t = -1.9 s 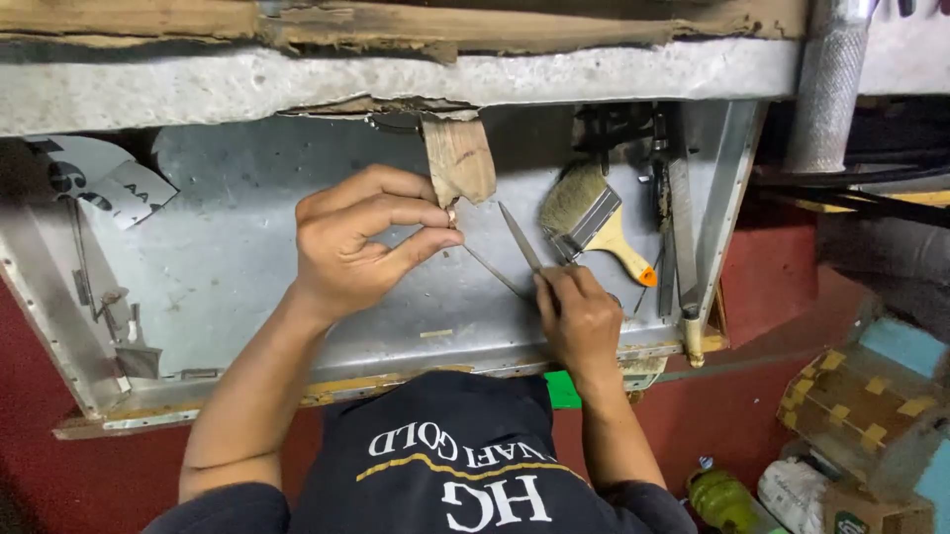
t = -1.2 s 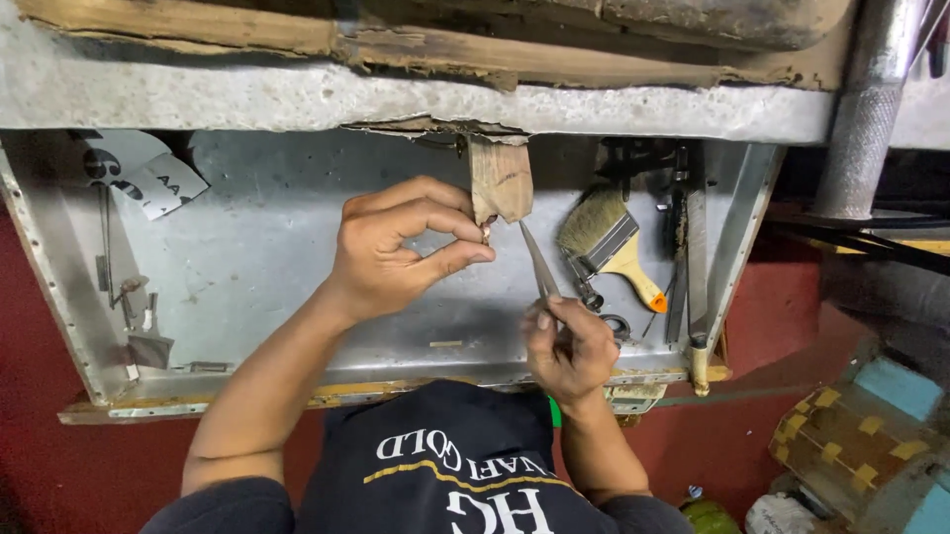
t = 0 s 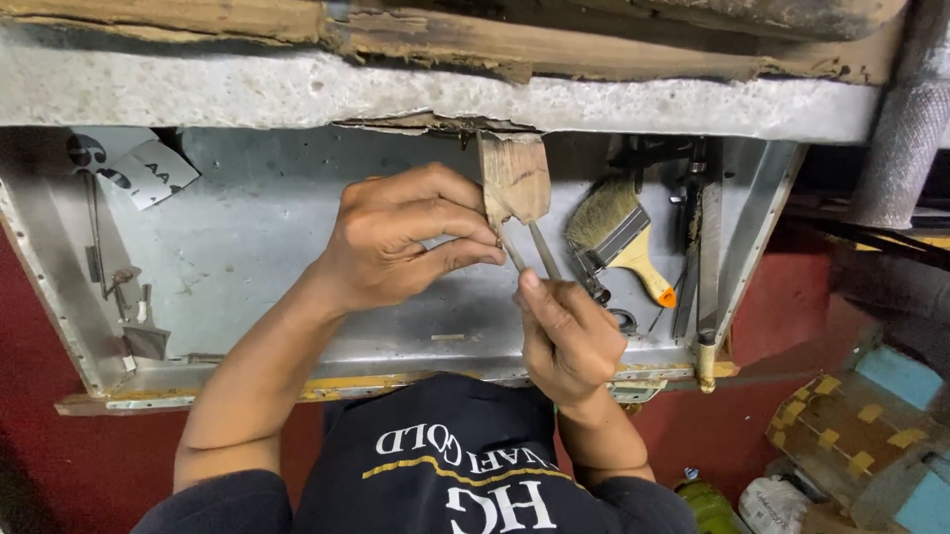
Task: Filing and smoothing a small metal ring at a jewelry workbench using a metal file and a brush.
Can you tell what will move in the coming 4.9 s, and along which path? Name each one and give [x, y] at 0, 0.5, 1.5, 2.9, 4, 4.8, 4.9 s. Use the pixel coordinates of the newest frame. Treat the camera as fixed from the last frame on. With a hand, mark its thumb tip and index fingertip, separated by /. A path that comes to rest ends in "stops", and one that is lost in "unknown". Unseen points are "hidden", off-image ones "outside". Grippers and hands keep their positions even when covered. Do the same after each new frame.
thin metal needle file: [515, 258] [510, 249] [513, 255] [522, 277] [512, 250] [517, 267] [511, 252]
right hand: [527, 283]/[515, 280] [527, 277]/[510, 269] [526, 287]/[523, 277] [530, 306]/[533, 296] [521, 282]/[524, 270] [524, 295]/[528, 286] [520, 284]/[522, 271]

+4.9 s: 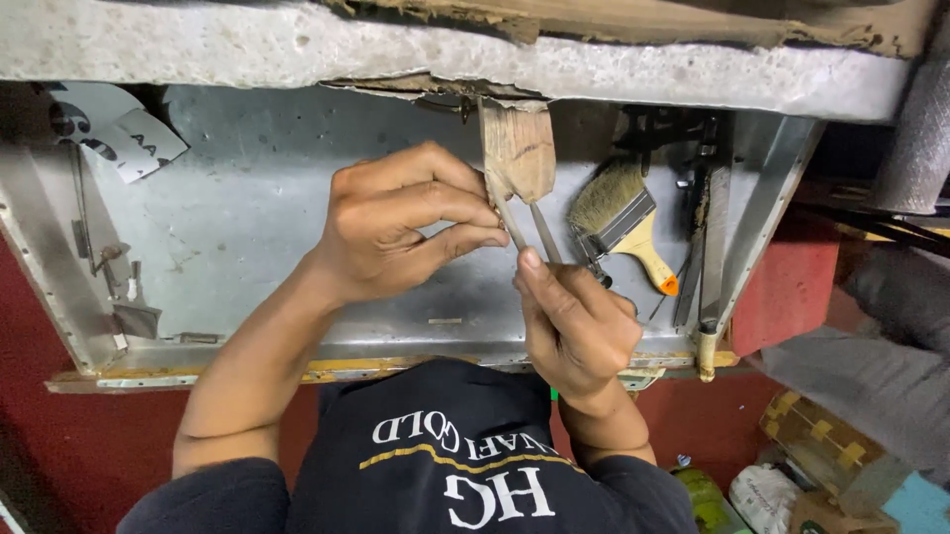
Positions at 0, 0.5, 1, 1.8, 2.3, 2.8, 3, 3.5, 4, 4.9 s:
small gold ring: [500, 220] [502, 222] [501, 222] [503, 222] [506, 221] [492, 218] [455, 205] [480, 187] [489, 190] [466, 195]
thin metal needle file: [517, 234] [511, 225] [510, 220] [519, 243] [505, 220] [531, 209] [532, 210] [533, 214] [514, 235] [504, 233]
left hand: [505, 236]/[500, 218] [505, 234]/[501, 217] [499, 232]/[498, 216] [500, 234]/[499, 215] [505, 226]/[508, 228] [490, 233]/[490, 220] [462, 216]/[448, 184] [480, 180]/[471, 166] [484, 187]/[482, 169] [456, 195]/[456, 179]
right hand: [525, 269]/[528, 255] [522, 261]/[523, 247] [523, 258]/[522, 244] [533, 276]/[532, 264] [538, 257]/[512, 245] [545, 253]/[541, 227] [541, 255]/[540, 226] [536, 257]/[536, 235] [528, 265]/[521, 250] [546, 274]/[530, 254]

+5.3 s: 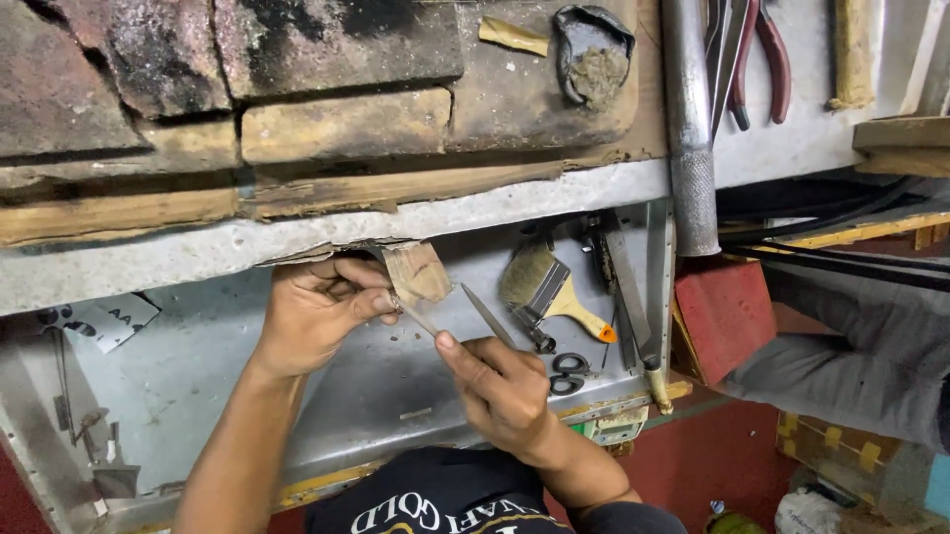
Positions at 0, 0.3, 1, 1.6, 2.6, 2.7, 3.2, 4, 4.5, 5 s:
thin metal needle file: [426, 325] [423, 302] [452, 306] [436, 318] [435, 322] [431, 315] [431, 316] [428, 314] [433, 318] [412, 302]
left hand: [387, 301]/[385, 289] [390, 297]/[383, 285] [401, 291]/[400, 283] [402, 295]/[403, 280] [402, 296]/[402, 284] [402, 294]/[402, 283] [401, 295]/[401, 284] [399, 294]/[401, 281] [400, 294]/[403, 284] [398, 295]/[396, 289]
right hand: [463, 353]/[448, 341] [456, 334]/[434, 318] [468, 335]/[457, 324] [456, 341]/[440, 338] [452, 342]/[435, 338] [448, 335]/[428, 331] [452, 338]/[433, 334] [446, 332]/[430, 332] [452, 341]/[435, 340] [448, 330]/[421, 323]

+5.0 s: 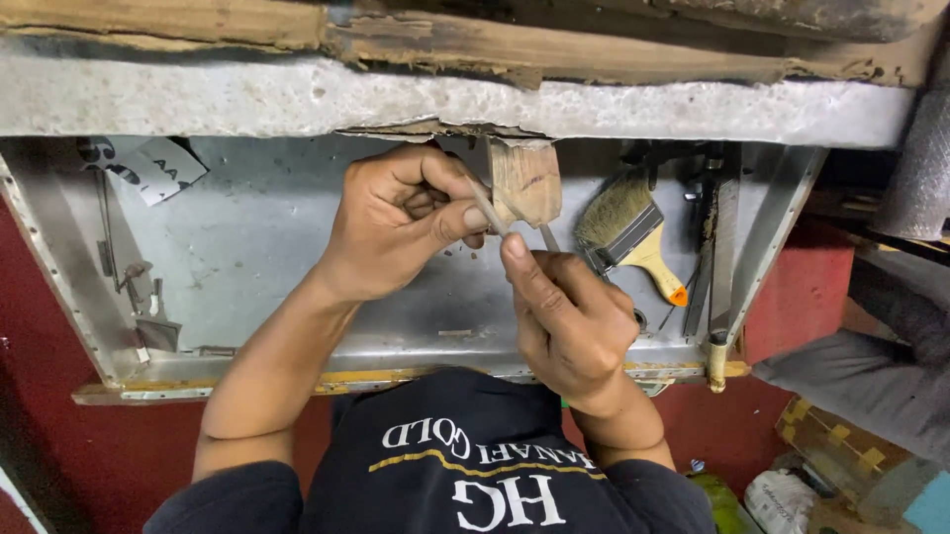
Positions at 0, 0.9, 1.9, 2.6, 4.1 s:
thin metal needle file: [496, 223] [512, 247] [516, 251] [526, 220] [568, 279]
right hand: [532, 265]/[503, 250] [528, 278]/[509, 271] [531, 276]/[511, 274] [528, 251]/[521, 242] [589, 312]/[585, 309]

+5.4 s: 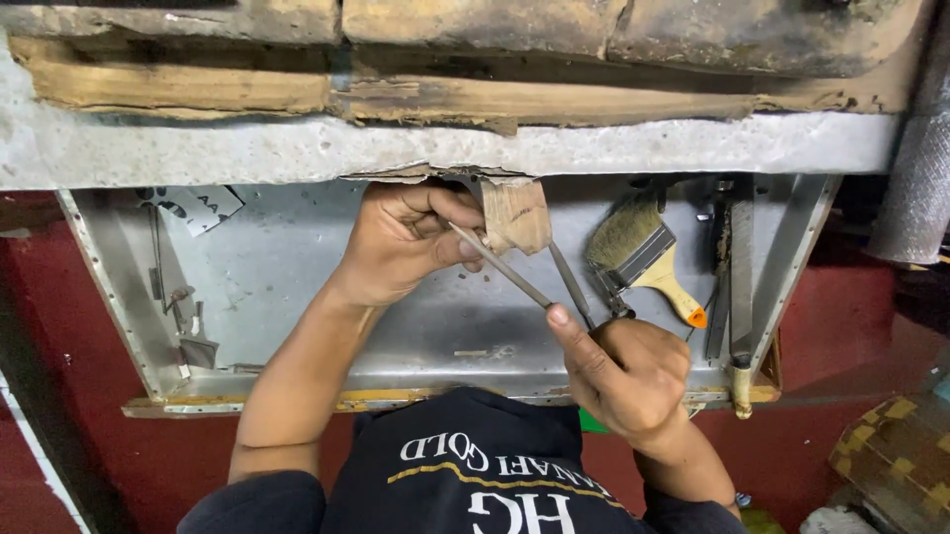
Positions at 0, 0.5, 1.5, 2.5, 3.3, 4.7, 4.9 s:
small gold ring: [479, 240] [471, 244] [501, 266] [501, 271] [503, 269] [482, 258] [482, 253]
thin metal needle file: [522, 285] [541, 283] [537, 304] [523, 271] [509, 270] [543, 346] [538, 344]
left hand: [480, 250]/[477, 224] [486, 277]/[471, 252] [501, 276]/[498, 268] [500, 276]/[497, 272] [499, 273]/[499, 268] [488, 278]/[461, 244] [491, 274]/[462, 243]
right hand: [593, 334]/[546, 310] [573, 330]/[551, 307] [547, 345]/[539, 331] [546, 312]/[527, 302] [545, 319]/[521, 301] [549, 372]/[549, 366] [547, 374]/[546, 365]

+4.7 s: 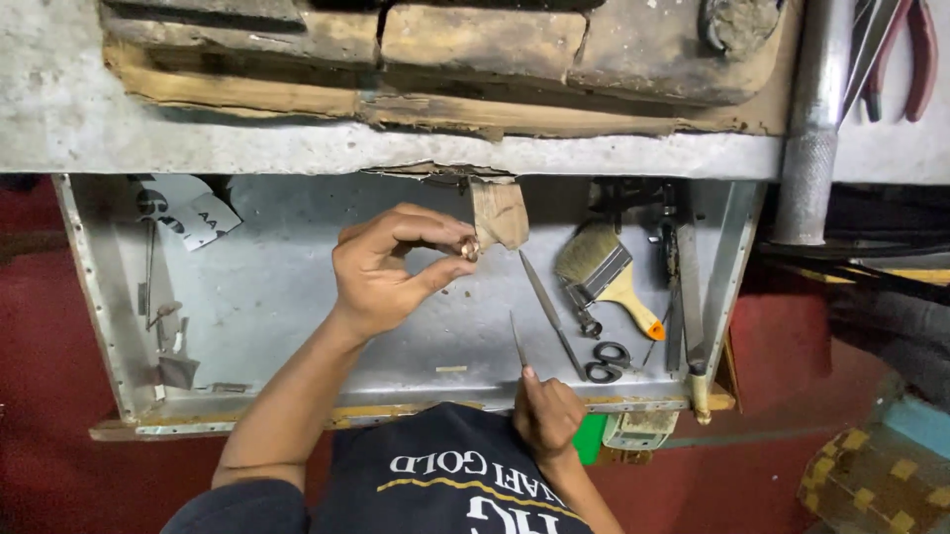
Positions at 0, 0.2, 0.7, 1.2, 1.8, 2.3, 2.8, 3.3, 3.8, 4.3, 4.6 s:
small gold ring: [471, 249] [470, 247] [471, 247] [472, 254] [470, 256] [456, 293] [467, 336] [473, 354] [469, 350] stops
thin metal needle file: [521, 353] [516, 351] [514, 348] [515, 349] [513, 348] [512, 341] [507, 333] stops
left hand: [476, 267]/[453, 236] [477, 267]/[453, 237] [479, 268]/[453, 239] [479, 273]/[456, 244] [479, 278]/[450, 239] [456, 303]/[450, 274] [475, 349]/[462, 330] [473, 353]/[467, 342] [465, 352]/[461, 343] [478, 369]/[452, 347] [480, 370]/[442, 339]
right hand: [526, 379]/[527, 371] [525, 381]/[524, 369] [522, 378]/[522, 368] [524, 377]/[522, 366] [521, 375]/[523, 366] [522, 376]/[521, 362] [518, 371]/[517, 353] stops

